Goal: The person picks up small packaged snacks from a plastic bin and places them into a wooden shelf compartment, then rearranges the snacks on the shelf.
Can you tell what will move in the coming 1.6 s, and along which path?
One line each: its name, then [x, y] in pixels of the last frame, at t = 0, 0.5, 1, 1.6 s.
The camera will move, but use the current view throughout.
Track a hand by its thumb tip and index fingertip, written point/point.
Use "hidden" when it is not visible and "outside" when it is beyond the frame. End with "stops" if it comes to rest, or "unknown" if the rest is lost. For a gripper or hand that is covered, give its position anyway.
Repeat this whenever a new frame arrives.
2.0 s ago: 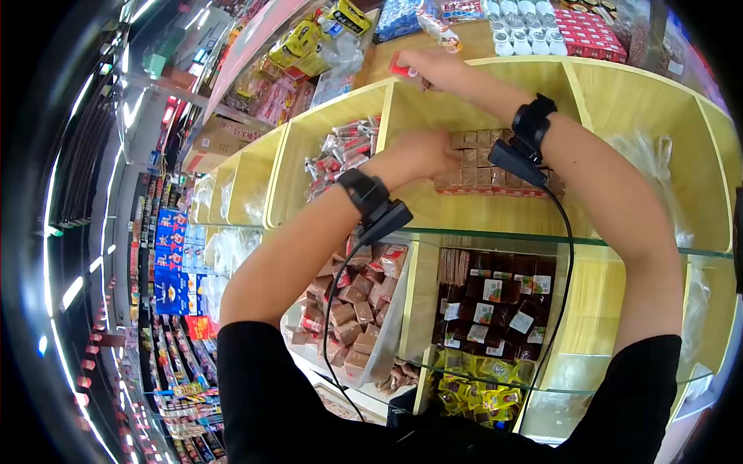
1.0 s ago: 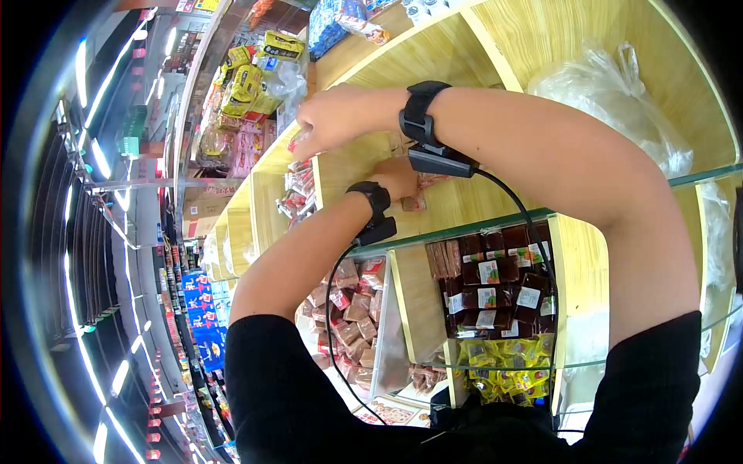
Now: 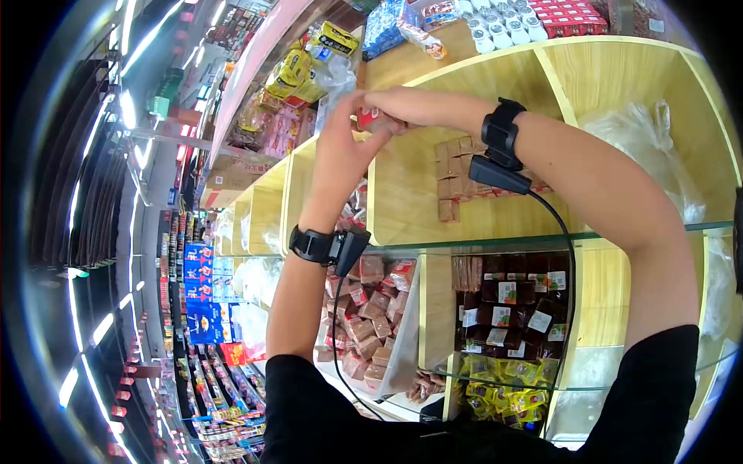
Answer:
brown snack pack with red label: [375, 119] [405, 143] [471, 213] [468, 213]
left hand: [392, 130]/[365, 95] [420, 155]/[403, 118] [458, 228]/[464, 217] [468, 215]/[478, 200]
right hand: [357, 100]/[378, 127] [371, 80]/[377, 88] [365, 83]/[373, 85] [364, 112]/[379, 118]

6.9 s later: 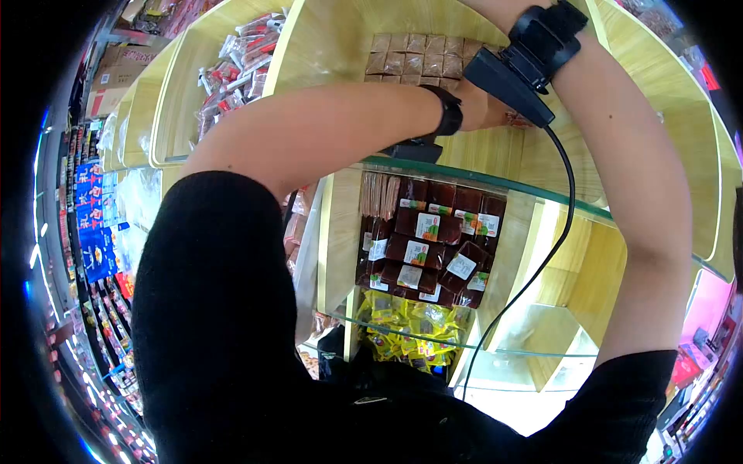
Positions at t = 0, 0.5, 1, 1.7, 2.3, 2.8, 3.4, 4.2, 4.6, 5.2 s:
bunch of brown snack packs with red labels: hidden hidden hidden hidden hidden hidden [184, 245] [198, 222] [198, 237] [206, 319]

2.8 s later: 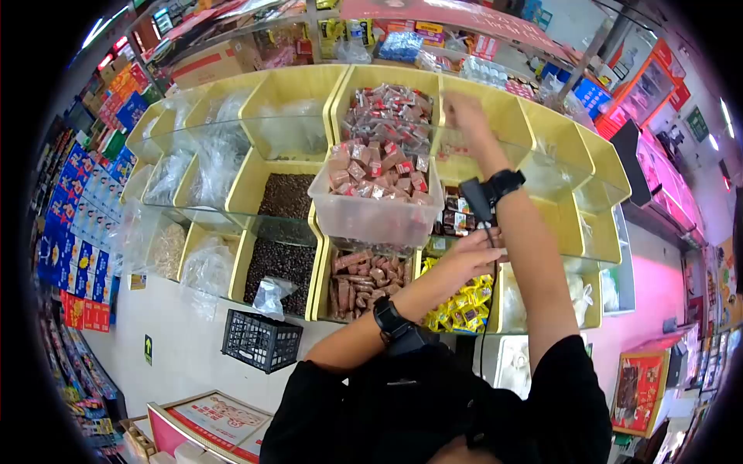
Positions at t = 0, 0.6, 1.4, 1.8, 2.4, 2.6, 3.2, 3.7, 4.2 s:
bunch of brown snack packs with red labels: hidden [362, 151] [352, 157] [368, 155] [419, 160] [418, 162] [412, 168] [415, 182] [422, 195]
left hand: [497, 248]/[506, 231] [352, 171]/[360, 149] [338, 183]/[349, 153] [345, 183]/[355, 158] [350, 172]/[350, 166] [374, 154]/[376, 148] [400, 179]/[391, 156] [379, 170]/[395, 165] [392, 180]/[421, 183]
right hand: [445, 92]/[448, 113] [365, 161]/[370, 145] [355, 176]/[356, 144] [373, 164]/[371, 150] [417, 163]/[418, 138] [412, 171]/[428, 143] [408, 175]/[441, 160] [421, 190]/[458, 177] [417, 203]/[458, 190]

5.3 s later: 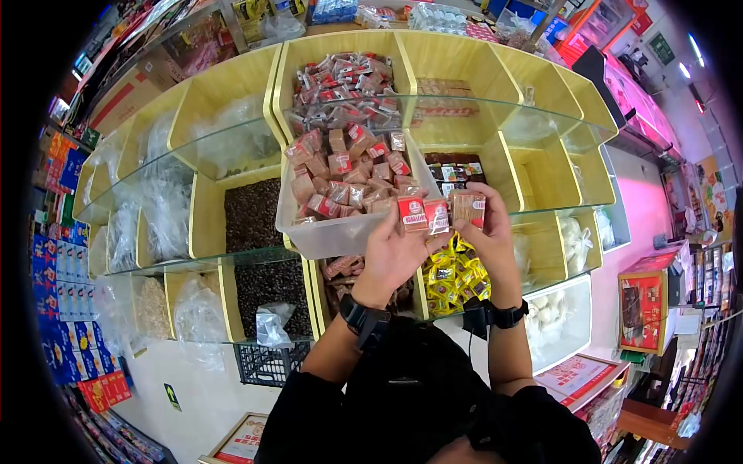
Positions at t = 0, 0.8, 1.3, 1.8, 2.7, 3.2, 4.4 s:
bunch of brown snack packs with red labels: [439, 213] [447, 229] [456, 240] [504, 232] [488, 73] [439, 96] hidden
left hand: [388, 199]/[427, 191] [405, 210]/[449, 206] [414, 215]/[458, 219] [477, 219]/[497, 212] [496, 84]/[491, 77] [436, 90]/[431, 90] [433, 97]/[430, 95]
right hand: [454, 225]/[470, 182] [483, 230]/[476, 222] [489, 249]/[481, 189] [513, 244]/[506, 192] [489, 92]/[488, 72] [445, 102]/[443, 94] [444, 114]/[441, 111]

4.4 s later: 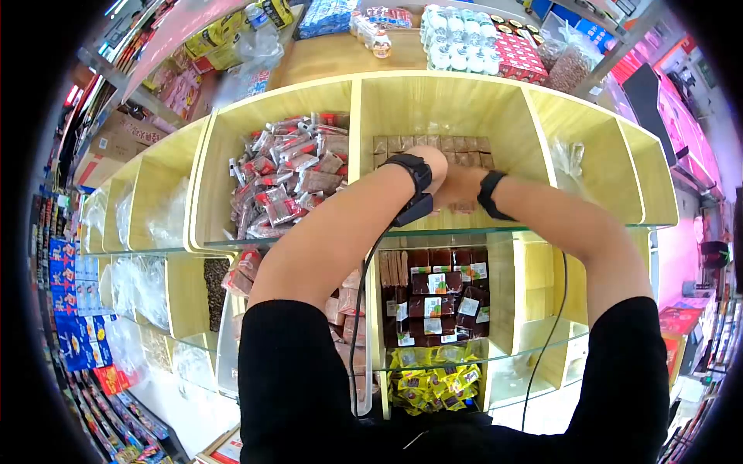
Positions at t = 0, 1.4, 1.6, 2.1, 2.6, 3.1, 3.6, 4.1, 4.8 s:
left hand: [416, 196]/[414, 187] [419, 210]/[420, 205] [430, 207]/[429, 203] [438, 199]/[437, 196] [440, 202]/[437, 199] [435, 200]/[431, 198] [424, 206]/[421, 200] [427, 217]/[420, 207] [395, 335]/[390, 295]
right hand: [432, 220]/[434, 204] [434, 212]/[444, 214] [446, 201]/[448, 205] [435, 187]/[435, 195] [432, 175]/[431, 192] [456, 218]/[458, 213] [447, 219]/[452, 217] [449, 212]/[451, 206] [604, 90]/[613, 128]

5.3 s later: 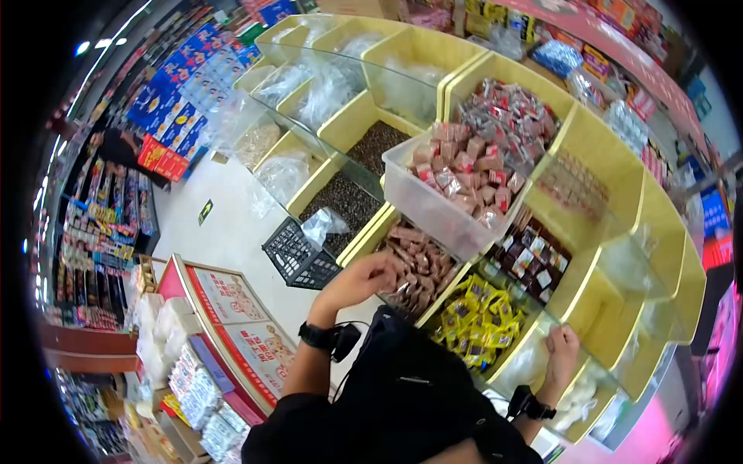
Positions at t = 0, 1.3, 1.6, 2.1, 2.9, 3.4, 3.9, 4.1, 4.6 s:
handful of brown snack packs with red labels: hidden [457, 126] [456, 129] [459, 136] [468, 142] [473, 167] [446, 191] [452, 196] [448, 190]
left hand: [388, 280]/[401, 273] [442, 142]/[462, 123] [441, 146]/[458, 124] [439, 145]/[457, 125] [444, 150]/[450, 145] [436, 150]/[452, 145] [422, 200]/[458, 157] [429, 208]/[465, 163] [420, 204]/[463, 156]
right hand: [557, 327]/[560, 341] [449, 136]/[459, 115] [443, 138]/[456, 120] [449, 151]/[468, 131] [467, 154]/[482, 140] [459, 171]/[478, 164] [444, 205]/[467, 191] [449, 205]/[471, 193] [441, 199]/[468, 183]

